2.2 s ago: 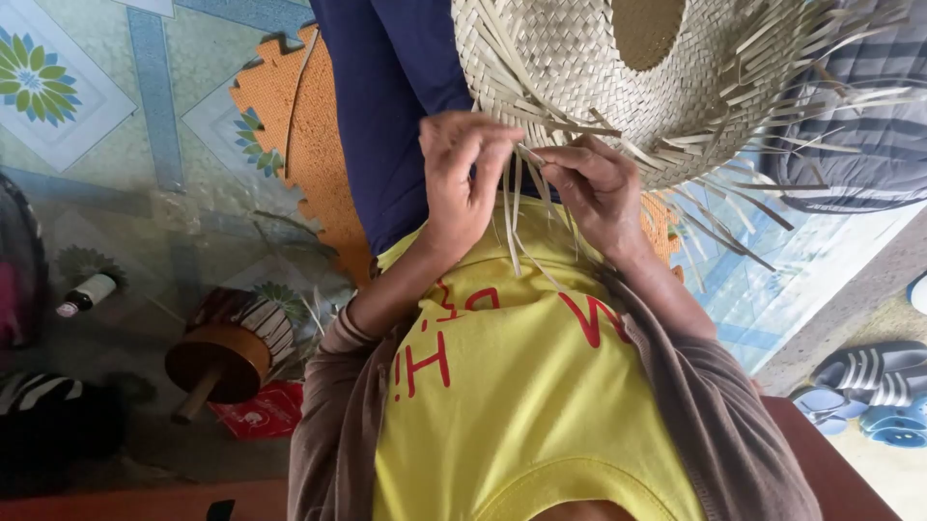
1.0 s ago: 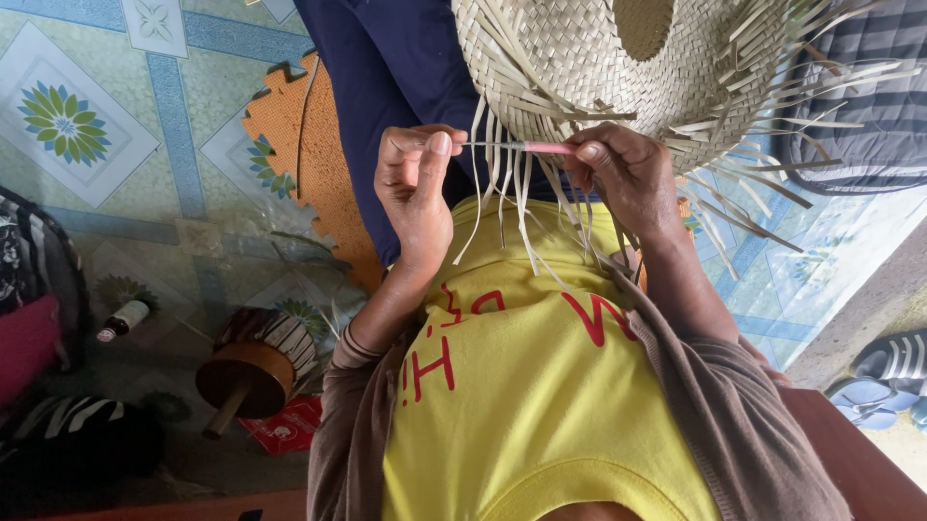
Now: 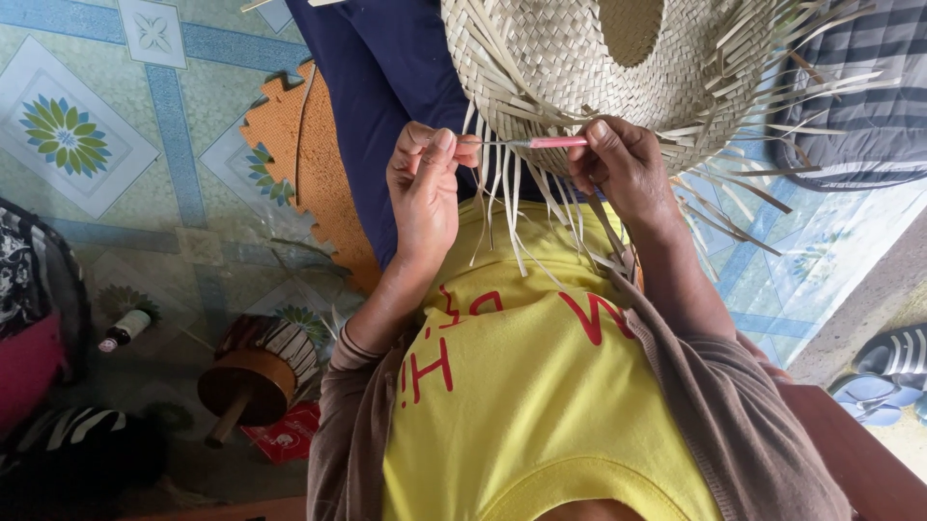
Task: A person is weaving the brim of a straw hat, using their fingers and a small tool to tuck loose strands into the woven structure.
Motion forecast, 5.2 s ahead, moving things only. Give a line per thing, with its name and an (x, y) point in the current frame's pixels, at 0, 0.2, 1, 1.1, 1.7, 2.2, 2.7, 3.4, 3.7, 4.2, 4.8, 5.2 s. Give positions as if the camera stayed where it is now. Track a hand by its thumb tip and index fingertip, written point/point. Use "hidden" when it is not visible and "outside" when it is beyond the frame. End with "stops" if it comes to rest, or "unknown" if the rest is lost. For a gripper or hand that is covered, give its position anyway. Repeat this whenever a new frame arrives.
small pink-handled metal tool: (539, 142) (534, 143) (551, 160) (543, 156) hidden hidden hidden hidden (561, 148) hidden hidden hidden
left hand: (446, 137)/(446, 145) (442, 135)/(443, 144) (492, 148)/(481, 138) (512, 151)/(499, 143) (512, 133)/(495, 102) (490, 142)/(480, 122) (481, 129)/(482, 136) (489, 128)/(488, 137) (486, 123)/(482, 136) (483, 131)/(485, 135) (466, 135)/(473, 125) (465, 138)/(474, 129)
right hand: (599, 126)/(576, 154) (590, 137)/(579, 153) (560, 165)/(557, 146) (548, 161)/(544, 144) (545, 125)/(532, 113) (534, 140)/(508, 129) (546, 139)/(515, 138) (557, 137)/(526, 136) (548, 132)/(518, 132) (526, 130)/(501, 132) (530, 129)/(499, 129) (520, 132)/(495, 129)

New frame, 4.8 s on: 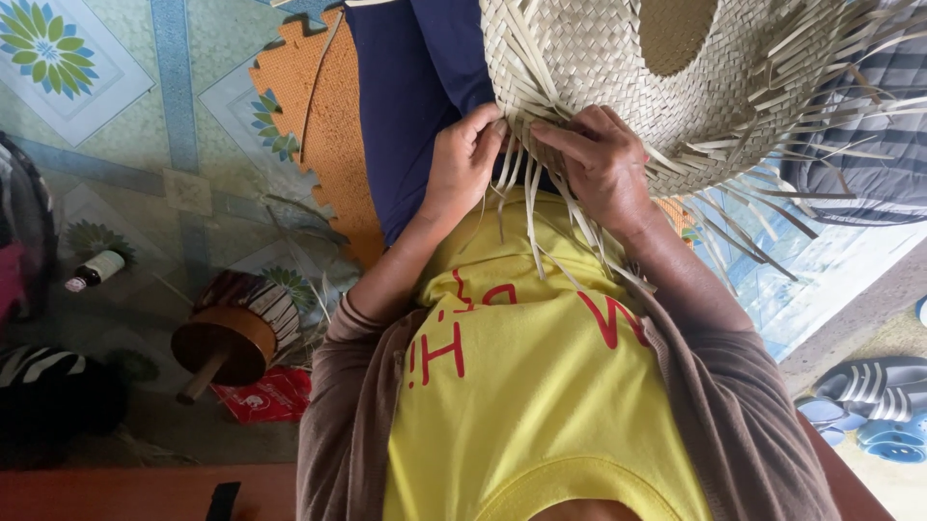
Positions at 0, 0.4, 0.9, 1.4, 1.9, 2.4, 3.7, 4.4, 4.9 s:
left hand: (499, 127)/(508, 117) (497, 130)/(508, 122) (488, 125)/(502, 112) (498, 144)/(511, 143) (506, 155)/(508, 145) (504, 127)/(501, 117) (513, 126)/(502, 133) (505, 123)/(501, 128) (510, 121)/(504, 122)
right hand: (564, 131)/(534, 126) (556, 132)/(533, 125) (547, 131)/(537, 126) (544, 128)/(535, 125) (544, 127)/(534, 123) (544, 137)/(539, 128) (559, 149)/(540, 134) (664, 160)/(635, 156) (639, 165)/(636, 172)

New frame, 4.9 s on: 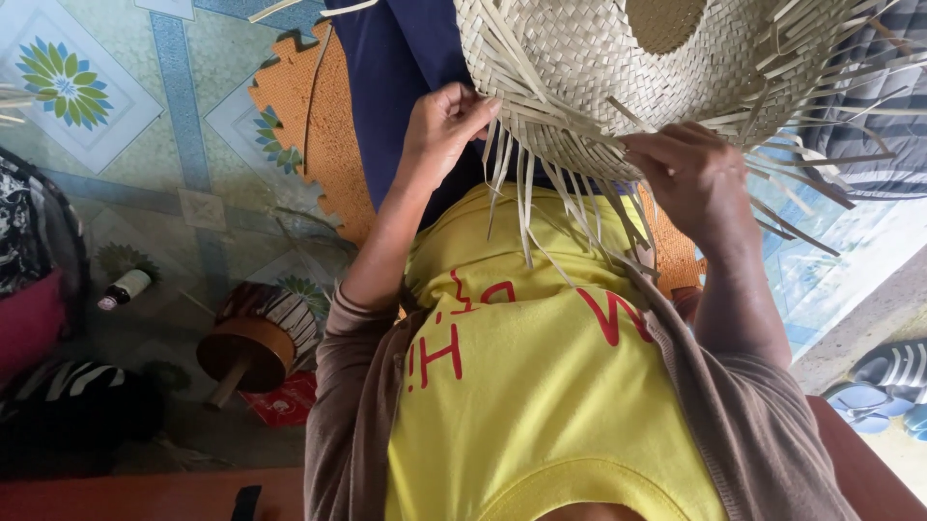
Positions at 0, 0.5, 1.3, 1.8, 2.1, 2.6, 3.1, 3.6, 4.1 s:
small pink-handled metal tool: (617, 142) hidden hidden (586, 140) hidden hidden hidden hidden hidden
left hand: (498, 109)/(493, 111) (510, 115)/(496, 101) (514, 130)/(506, 96) (504, 135)/(508, 110) (502, 137)/(510, 112) (480, 117)/(488, 100) (495, 141)/(496, 141) (494, 144)/(499, 142) (485, 148)/(488, 137)
right hand: (636, 145)/(633, 153) (577, 141)/(570, 140) (555, 130)/(546, 127) (564, 125)/(542, 123) (545, 129)/(535, 129) (537, 124)/(528, 118) stops

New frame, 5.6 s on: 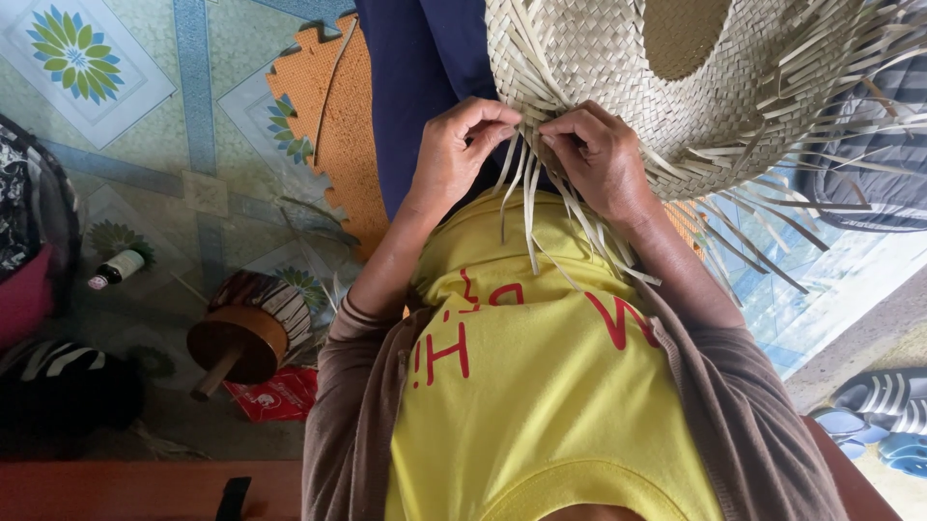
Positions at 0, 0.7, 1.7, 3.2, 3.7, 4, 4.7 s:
left hand: (516, 132)/(515, 119) (524, 132)/(516, 127) (508, 113)/(506, 123) (504, 105)/(507, 110) (502, 105)/(502, 109) (499, 106)/(500, 109) (513, 130)/(514, 112)
right hand: (550, 137)/(548, 134) (550, 137)/(548, 133) (685, 174)/(653, 160) (562, 126)/(583, 130) (561, 136)/(547, 128) (575, 133)/(558, 135) (559, 121)/(551, 129)

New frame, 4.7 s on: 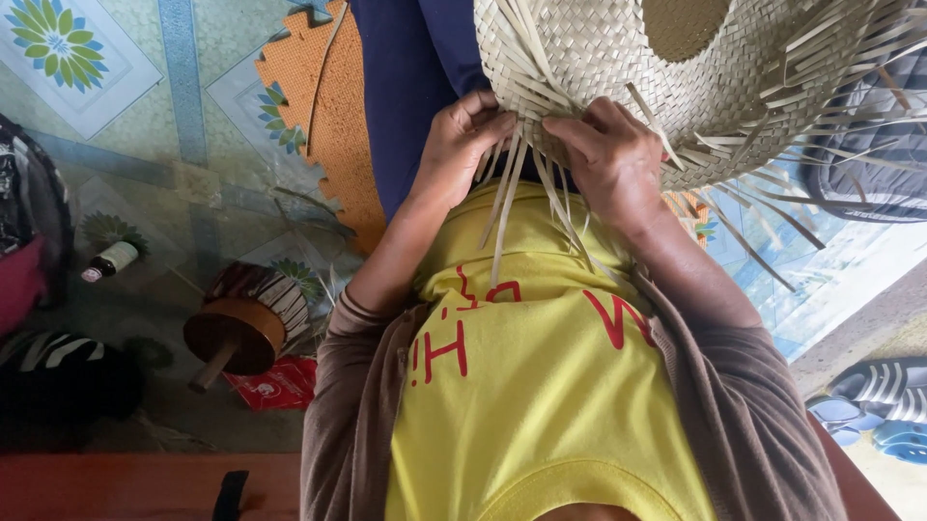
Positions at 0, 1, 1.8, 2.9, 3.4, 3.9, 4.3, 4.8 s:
left hand: (512, 126)/(513, 107) (510, 136)/(521, 111) (510, 171)/(508, 164) (503, 119)/(497, 98) (513, 126)/(491, 118) (516, 129)/(513, 113) (515, 125)/(503, 119) (513, 120)/(503, 118)
right hand: (558, 116)/(551, 124) (548, 128)/(546, 125) (546, 127)/(546, 124) (544, 131)/(542, 128) (545, 130)/(545, 130) (547, 134)/(547, 132) (562, 137)/(537, 129) (606, 157)/(587, 137)

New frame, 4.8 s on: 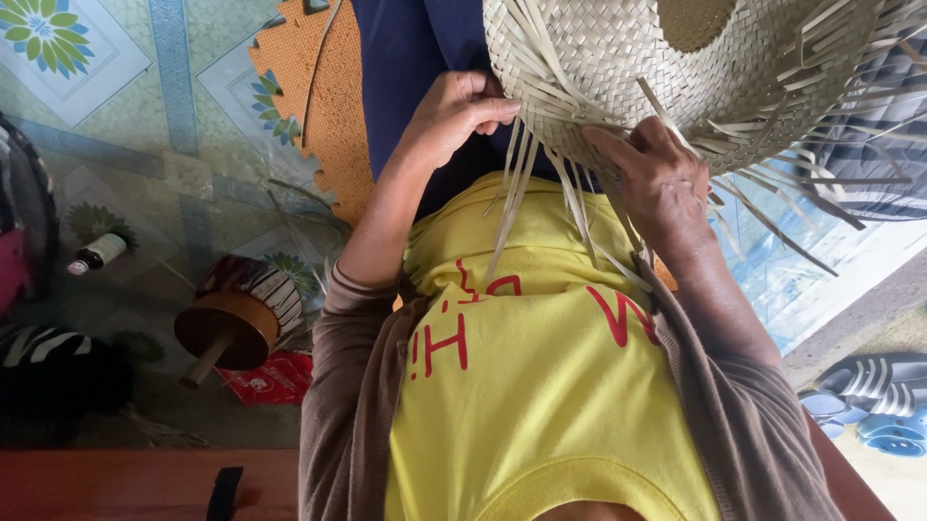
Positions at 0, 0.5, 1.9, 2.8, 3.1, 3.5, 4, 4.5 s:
left hand: (517, 110)/(506, 109) (532, 109)/(528, 119) (520, 131)/(524, 118) (501, 126)/(507, 113) (514, 151)/(525, 150) (506, 131)/(504, 125) (511, 119)/(509, 114) (508, 114)/(508, 113)
right hand: (611, 151)/(592, 130) (607, 144)/(593, 126) (586, 130)/(561, 126) (554, 130)/(555, 128) stops

